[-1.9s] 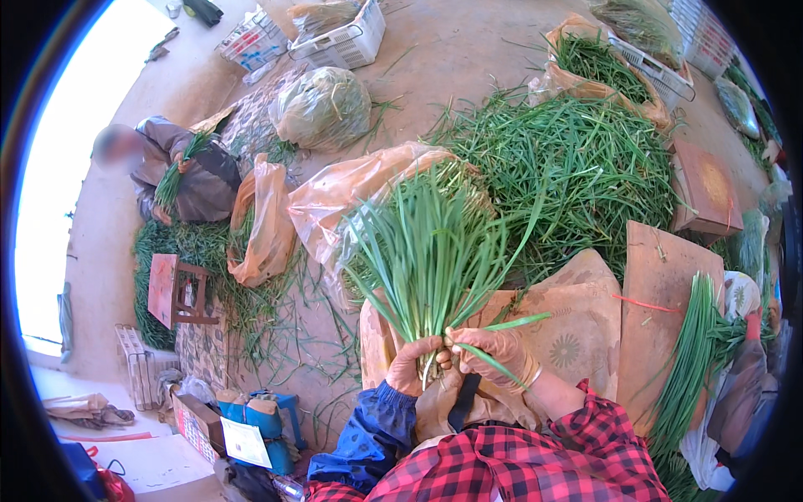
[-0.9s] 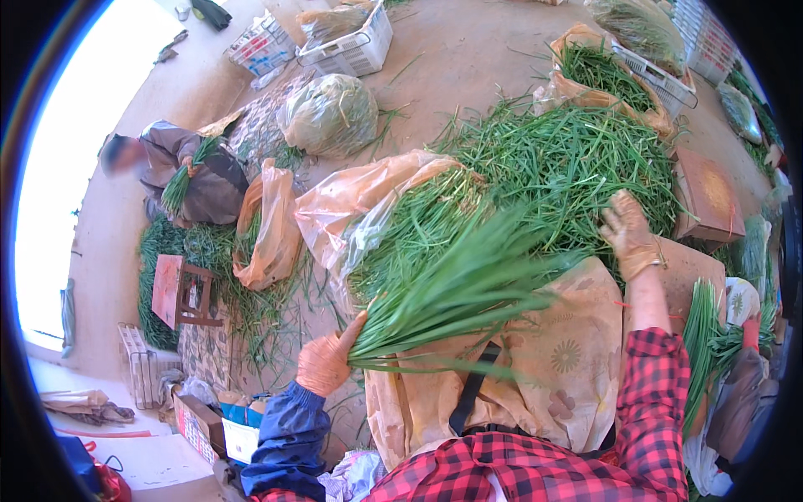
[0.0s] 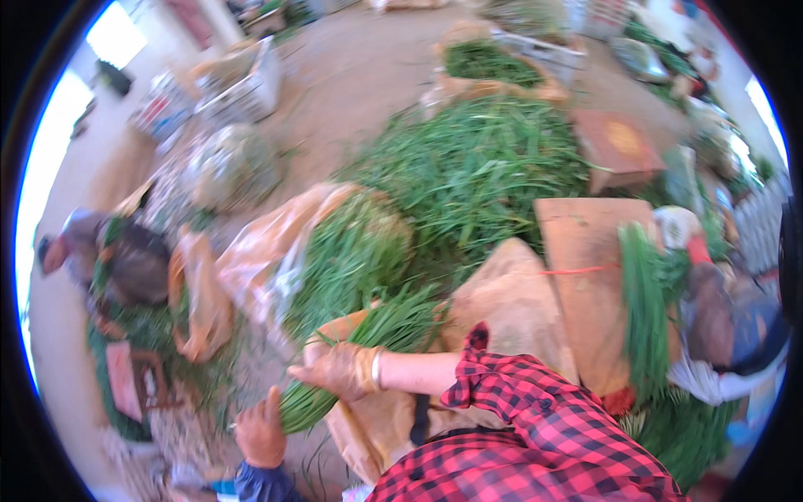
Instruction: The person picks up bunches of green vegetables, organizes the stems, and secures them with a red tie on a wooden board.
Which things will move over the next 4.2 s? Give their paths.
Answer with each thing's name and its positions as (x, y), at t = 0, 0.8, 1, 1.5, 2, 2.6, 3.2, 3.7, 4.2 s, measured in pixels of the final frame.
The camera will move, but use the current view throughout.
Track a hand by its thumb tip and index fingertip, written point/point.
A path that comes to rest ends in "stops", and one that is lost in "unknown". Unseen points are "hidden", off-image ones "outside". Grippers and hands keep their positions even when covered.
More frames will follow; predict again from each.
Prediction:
bunch of cleaned green chives: (364, 349) (628, 289) (611, 289) (592, 291) (611, 289) (620, 270) stops
bunch of green chives with pale stems: hidden hidden hidden hidden hidden hidden (352, 257) (331, 278) (332, 293)
left hand: (274, 414)/(273, 387) (579, 297)/(603, 269) (588, 302)/(608, 268) (588, 319)/(607, 276) (611, 267)/(617, 267) (317, 328)/(320, 327) (389, 264)/(365, 229) (342, 288)/(303, 272) (297, 303)/(322, 284)
right hand: (334, 386)/(306, 368) (610, 295)/(650, 269) (598, 300)/(633, 271) (627, 276)/(631, 274) (645, 252)/(631, 235) (443, 287)/(438, 285) (415, 263)/(416, 264) (398, 272)/(398, 259) (344, 211)/(343, 213)

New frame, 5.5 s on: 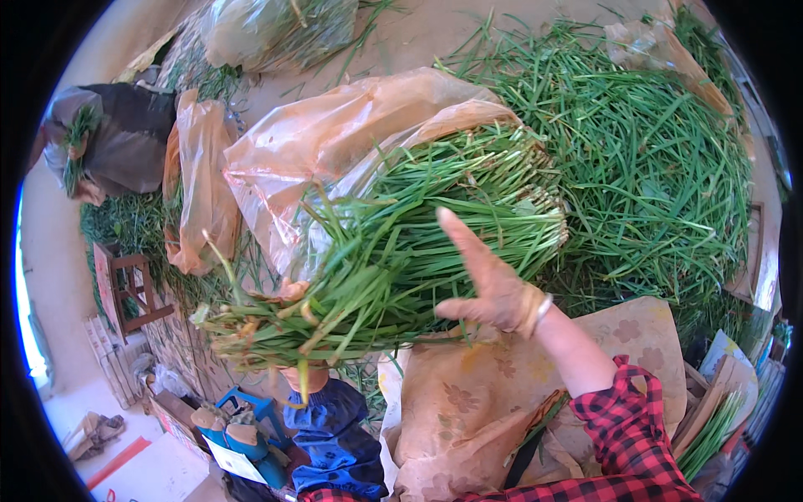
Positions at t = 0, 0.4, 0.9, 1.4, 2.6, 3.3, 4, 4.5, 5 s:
bunch of green chives with pale stems: (320, 316) (260, 362) hidden (548, 417) (580, 360) (564, 422) (411, 429) (430, 463) outside
left hand: (273, 337)/(283, 296) (241, 389)/(237, 318) unknown
right hand: (450, 288)/(454, 215) (315, 435)/(258, 281) unknown

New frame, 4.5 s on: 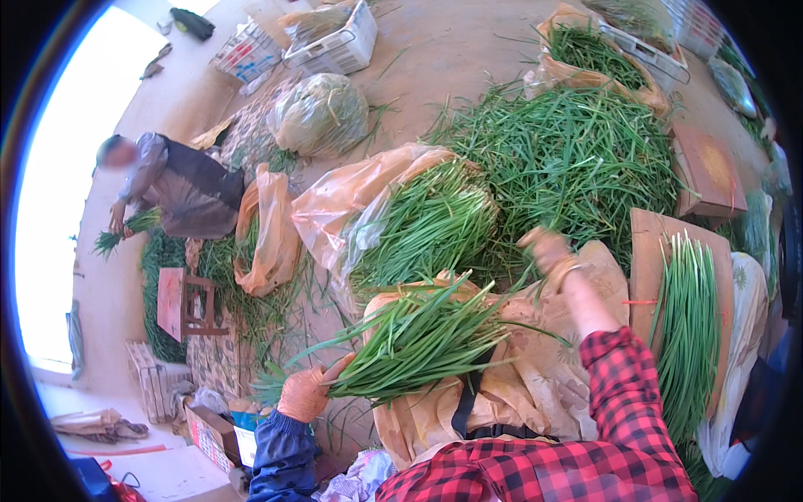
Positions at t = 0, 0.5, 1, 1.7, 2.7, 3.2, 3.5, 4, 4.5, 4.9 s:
bunch of green chives with pale stems: (408, 345) (394, 363) (408, 353) (394, 327) (413, 338) (398, 349) (419, 340) (405, 344) (415, 337) (413, 335)
left hand: (324, 388)/(345, 358) (325, 372)/(364, 347) (345, 383)/(348, 347) (365, 410)/(369, 383) (350, 397)/(345, 379) (348, 391)/(345, 367) (352, 390)/(348, 364) (358, 393)/(350, 369) (365, 399)/(359, 376) (374, 399)/(367, 374)
right hand: (518, 250)/(514, 252) (432, 364)/(410, 330) (452, 261)/(447, 268) (598, 156)/(605, 135) (560, 180)/(553, 186) (426, 319)/(414, 297) (477, 269)/(464, 265) (460, 329)/(446, 314) (548, 221)/(538, 230) (460, 291)/(456, 292)

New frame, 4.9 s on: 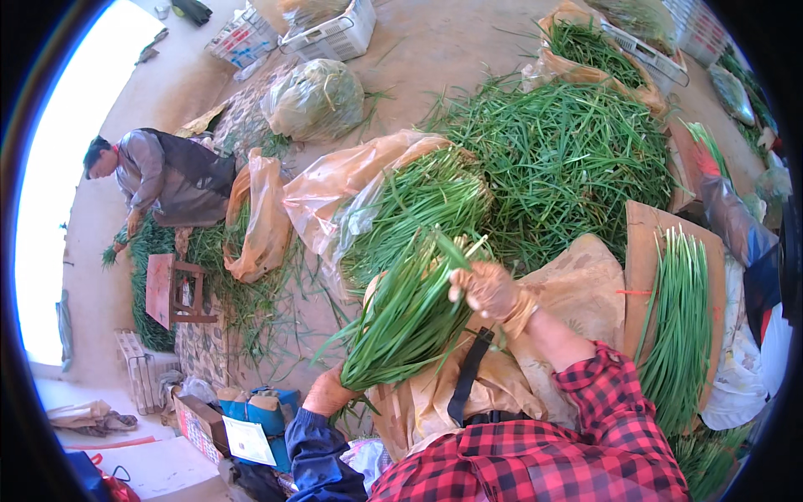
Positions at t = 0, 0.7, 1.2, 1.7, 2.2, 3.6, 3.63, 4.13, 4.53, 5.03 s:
bunch of green chives with pale stems: (408, 320) (399, 311) (408, 308) (408, 303) (405, 306) (401, 304) (401, 304) (406, 301) (395, 302) (416, 302)
left hand: (367, 385)/(360, 360) (370, 394)/(376, 365) (375, 398)/(382, 361) (370, 396)/(378, 366) (372, 394)/(382, 360) (367, 396)/(374, 368) (366, 398)/(372, 371) (369, 394)/(379, 363) (365, 392)/(372, 372) (368, 389)/(379, 373)
right hand: (460, 274)/(455, 275) (435, 292)/(419, 285) (517, 199)/(510, 191) (471, 228)/(462, 221) (443, 305)/(428, 293) (465, 243)/(468, 243) (477, 233)/(481, 234) (461, 290)/(462, 304) (532, 261)/(543, 224) (462, 329)/(452, 328)

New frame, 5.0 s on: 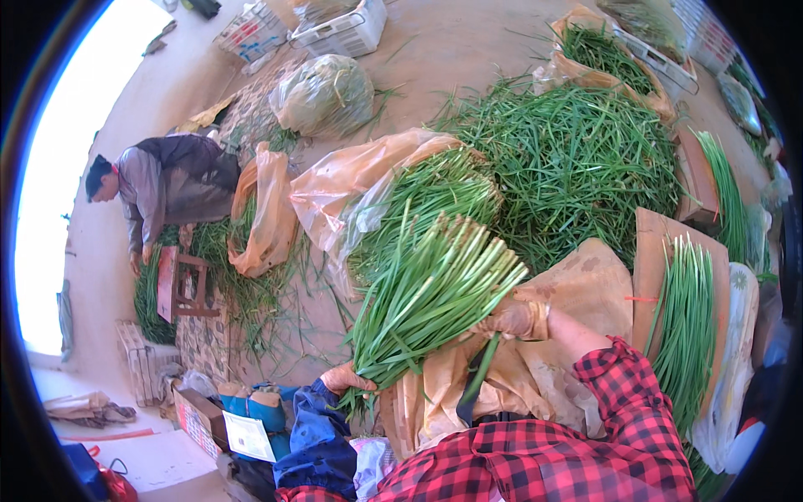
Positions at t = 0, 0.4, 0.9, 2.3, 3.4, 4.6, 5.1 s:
bunch of green chives with pale stems: (427, 301) (431, 298) (424, 303) (431, 312) (481, 335) (479, 332) (471, 333)
left hand: (376, 388)/(386, 372) (375, 390)/(389, 359) (376, 393)/(387, 364) (358, 354)/(377, 317) (433, 341)/(448, 332) (450, 397)/(468, 364) (458, 384)/(467, 351)
right hand: (474, 330)/(463, 329) (527, 293)/(522, 296) (537, 247)/(524, 217) (474, 321)/(451, 333) (511, 308)/(478, 287) (573, 184)/(559, 190) (536, 248)/(531, 241)

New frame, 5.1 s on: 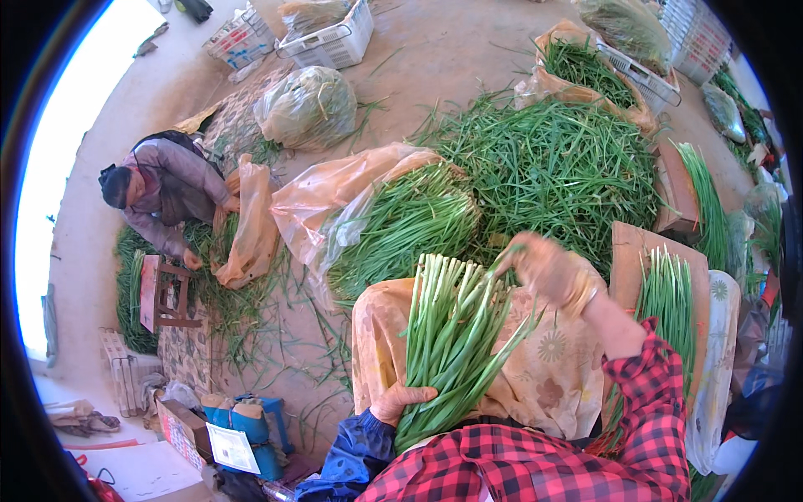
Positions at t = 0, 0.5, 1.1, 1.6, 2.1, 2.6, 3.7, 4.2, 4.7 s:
left hand: (437, 394)/(445, 363) (443, 402)/(448, 367) (443, 392)/(445, 360) (443, 389)/(441, 361) (434, 383)/(436, 363) (451, 388)/(441, 355) (422, 380)/(430, 365) (424, 379)/(414, 355) (407, 374)/(414, 359)
right hand: (511, 264)/(507, 257) (515, 264)/(507, 258) (477, 304)/(471, 307) (478, 293)/(477, 297) (530, 244)/(508, 247) (466, 319)/(468, 321) (473, 335)/(485, 298) (464, 324)/(450, 315) (484, 249)/(483, 252)

